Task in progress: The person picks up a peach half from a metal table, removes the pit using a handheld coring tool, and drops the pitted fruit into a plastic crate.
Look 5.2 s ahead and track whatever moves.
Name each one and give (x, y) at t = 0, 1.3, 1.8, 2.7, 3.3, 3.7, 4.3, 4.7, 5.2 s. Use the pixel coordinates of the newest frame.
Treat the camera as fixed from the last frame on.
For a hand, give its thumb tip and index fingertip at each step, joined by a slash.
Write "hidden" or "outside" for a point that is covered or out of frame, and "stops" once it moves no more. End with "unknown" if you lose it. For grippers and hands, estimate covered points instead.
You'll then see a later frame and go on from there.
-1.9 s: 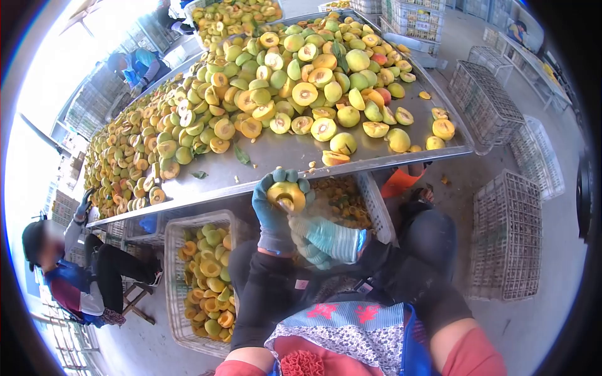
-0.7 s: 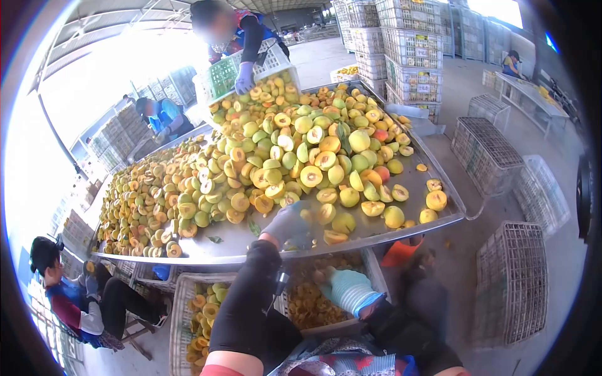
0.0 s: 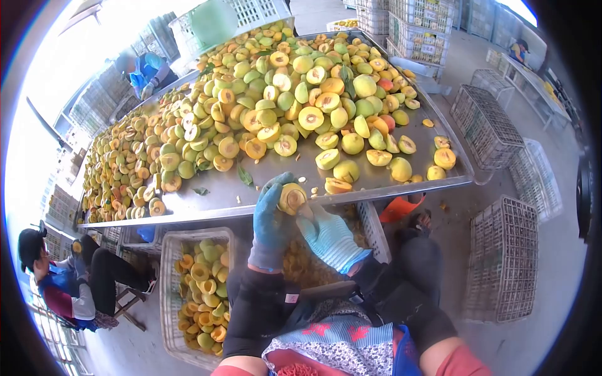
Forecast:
handheld coring tool: (304, 210) (295, 232) (296, 233) (318, 230) (329, 230) (312, 214) (294, 232) (292, 237) (290, 244)
yellow-green peach half: (292, 198) (288, 218) (289, 218) hidden hidden hidden hidden hidden hidden
orange-yellow peach half: (338, 186) (338, 186) (338, 186) (338, 186) (318, 172) (295, 204) (286, 215) (285, 221) (287, 227)
left hand: (276, 193)/(283, 177) (272, 191)/(295, 187) (274, 190)/(294, 187) (209, 208)/(209, 206) (318, 166)/(318, 160) (272, 186)/(292, 175) (263, 194)/(287, 197) (262, 195)/(290, 203) (265, 196)/(290, 213)
right hand: (299, 220)/(307, 212) (290, 240)/(296, 262) (291, 238)/(295, 263) (317, 239)/(326, 237) (326, 238)/(334, 232) (305, 224)/(317, 221) (287, 236)/(292, 236) (285, 245)/(291, 256) (287, 246)/(294, 270)

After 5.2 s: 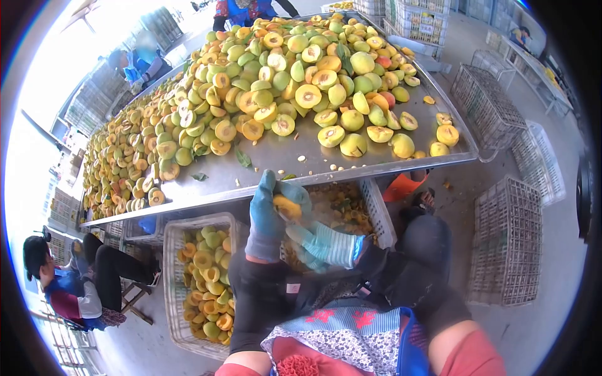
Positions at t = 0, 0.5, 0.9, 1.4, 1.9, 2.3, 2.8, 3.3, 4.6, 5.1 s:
handheld coring tool: (291, 224) (286, 218) (288, 224) (278, 229) (290, 236) (318, 220) (339, 211) (331, 200) (293, 218) (288, 220)
orange-yellow peach half: (287, 207) (282, 204) (210, 219) (271, 212) (280, 215) (229, 223) hidden hidden hidden hidden
pale yellow peach half: (331, 135) (331, 135) (331, 135) (331, 135) (331, 135) (331, 135) (331, 135) (299, 154) (288, 201) (285, 208)
left hand: (263, 175)/(290, 192) (253, 177)/(266, 195) (182, 203)/(204, 198) (236, 194)/(273, 199) (255, 185)/(278, 200) (207, 206)/(226, 201) (328, 135)/(314, 125) (307, 146)/(305, 139) (274, 179)/(294, 186) (268, 182)/(281, 197)
right hand: (287, 226)/(296, 251) (289, 232)/(297, 255) (287, 238)/(290, 231) (278, 235)/(284, 261) (286, 245)/(294, 258) (317, 232)/(323, 226) (337, 220)/(342, 211) (329, 209)/(337, 203) (287, 231)/(289, 242) (289, 232)/(295, 252)

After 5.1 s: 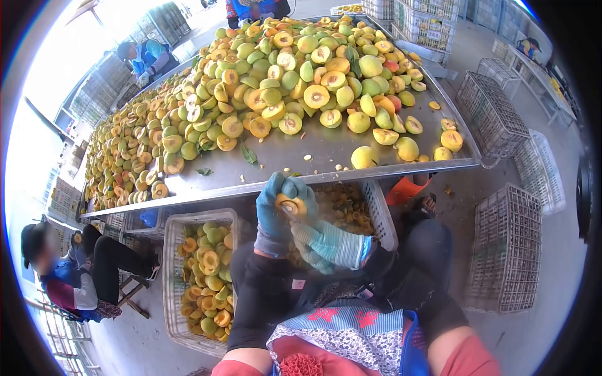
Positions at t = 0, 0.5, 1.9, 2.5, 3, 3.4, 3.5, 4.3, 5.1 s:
handheld coring tool: (293, 217) (324, 217) (307, 202) (301, 211) (295, 215) (318, 211) (314, 209) (307, 186) (298, 201)
round yellow-green peach half: (364, 157) (364, 157) (299, 186) (295, 193) (291, 202) hidden hidden hidden hidden
orange peach half: (259, 127) (259, 127) (259, 127) (259, 127) (259, 127) (259, 127) (259, 127) (273, 144) (291, 183)
left hand: (275, 178)/(287, 193) (184, 215)/(188, 213) (273, 166)/(295, 165) (268, 173)/(291, 176) (268, 175)/(278, 190) (194, 208)/(204, 211) (194, 208)/(199, 212) (273, 139)/(273, 126) (266, 164)/(285, 165)
right hand: (294, 229)/(299, 248) (322, 222)/(333, 219) (300, 209)/(311, 207) (295, 219)/(297, 221) (299, 223)/(308, 253) (316, 218)/(328, 214) (312, 218)/(325, 213) (300, 195)/(311, 191) (290, 206)/(299, 206)

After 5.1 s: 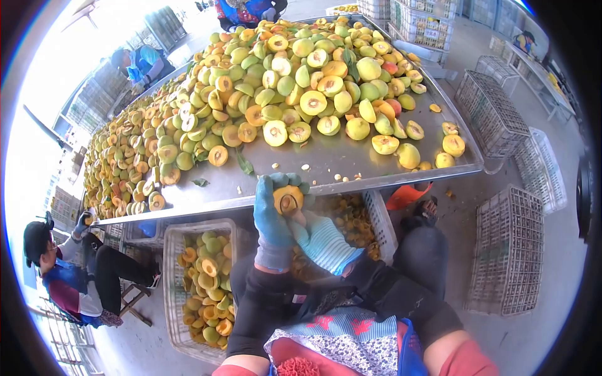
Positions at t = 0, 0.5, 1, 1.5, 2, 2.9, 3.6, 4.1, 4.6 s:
handheld coring tool: (296, 215) (296, 225) (288, 229) (308, 240) (300, 231) (302, 208) (296, 228) (291, 228) (300, 232)
orange peach half: (288, 199) (289, 207) (289, 217) hidden hidden hidden hidden hidden hidden
small orange peach half: (218, 156) (218, 156) (218, 156) (218, 156) (228, 157) (288, 199) (288, 214) (288, 217) (299, 219)
left hand: (262, 180)/(282, 179) (266, 183)/(286, 189) (269, 190)/(283, 200) (182, 216)/(185, 215) (234, 156)/(225, 151) (263, 181)/(277, 166) (259, 182)/(284, 189) (272, 181)/(294, 198) (281, 184)/(303, 200)
right hand: (288, 221)/(297, 220) (288, 233)/(289, 235) (291, 245)/(292, 265) (307, 245)/(319, 241) (301, 240)/(310, 230) (298, 218)/(311, 214) (287, 234)/(290, 233) (294, 232)/(308, 265) (296, 237)/(306, 261)

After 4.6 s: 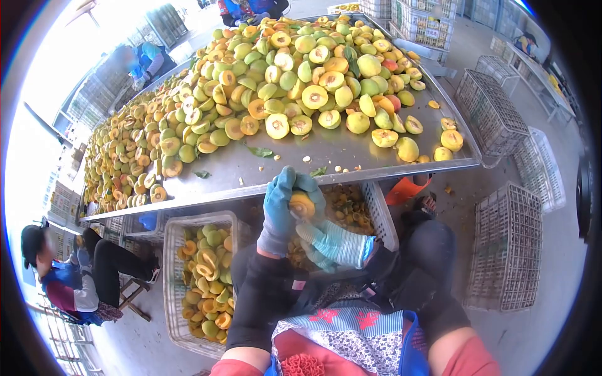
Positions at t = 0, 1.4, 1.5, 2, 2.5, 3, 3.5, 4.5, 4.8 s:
handheld coring tool: (301, 219) (316, 204) (315, 202) (315, 186) (306, 201) (305, 206) (306, 206) (312, 213) (310, 209)
large yellow peach half: (277, 126) (285, 126) (284, 133) (307, 172) (296, 185) (298, 190) (298, 190) (305, 199) (306, 189)
left hand: (283, 171)/(305, 188) (288, 128)/(270, 115) (287, 135)/(277, 124) (279, 156)/(298, 145) (264, 163)/(293, 161) (271, 169)/(296, 168) (272, 166)/(297, 167) (301, 184)/(299, 172) (285, 171)/(305, 167)
right hand: (297, 224)/(307, 248) (313, 211)/(327, 207) (313, 209)/(326, 205) (308, 195)/(317, 189) (299, 207)/(306, 207) (296, 213)/(300, 210) (298, 211)/(303, 212) (306, 217)/(313, 216) (302, 217)/(301, 230)

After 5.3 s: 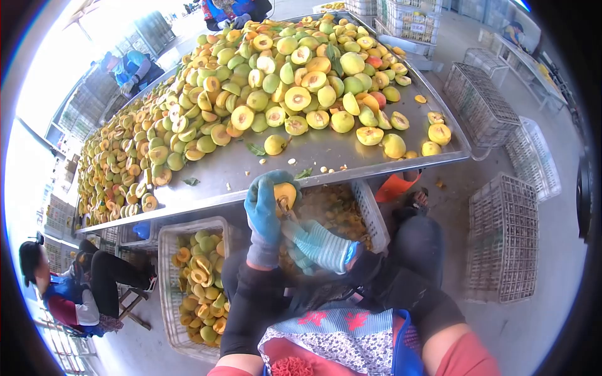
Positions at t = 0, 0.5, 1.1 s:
handheld coring tool: (289, 215) (282, 225) (307, 235)
large yellow peach half: (284, 196) (284, 209) (232, 203)
left hand: (259, 179)/(280, 172) (266, 183)/(291, 188) (206, 186)/(222, 179)
right hand: (281, 224)/(287, 246) (284, 235)/(298, 258) (302, 242)/(310, 236)

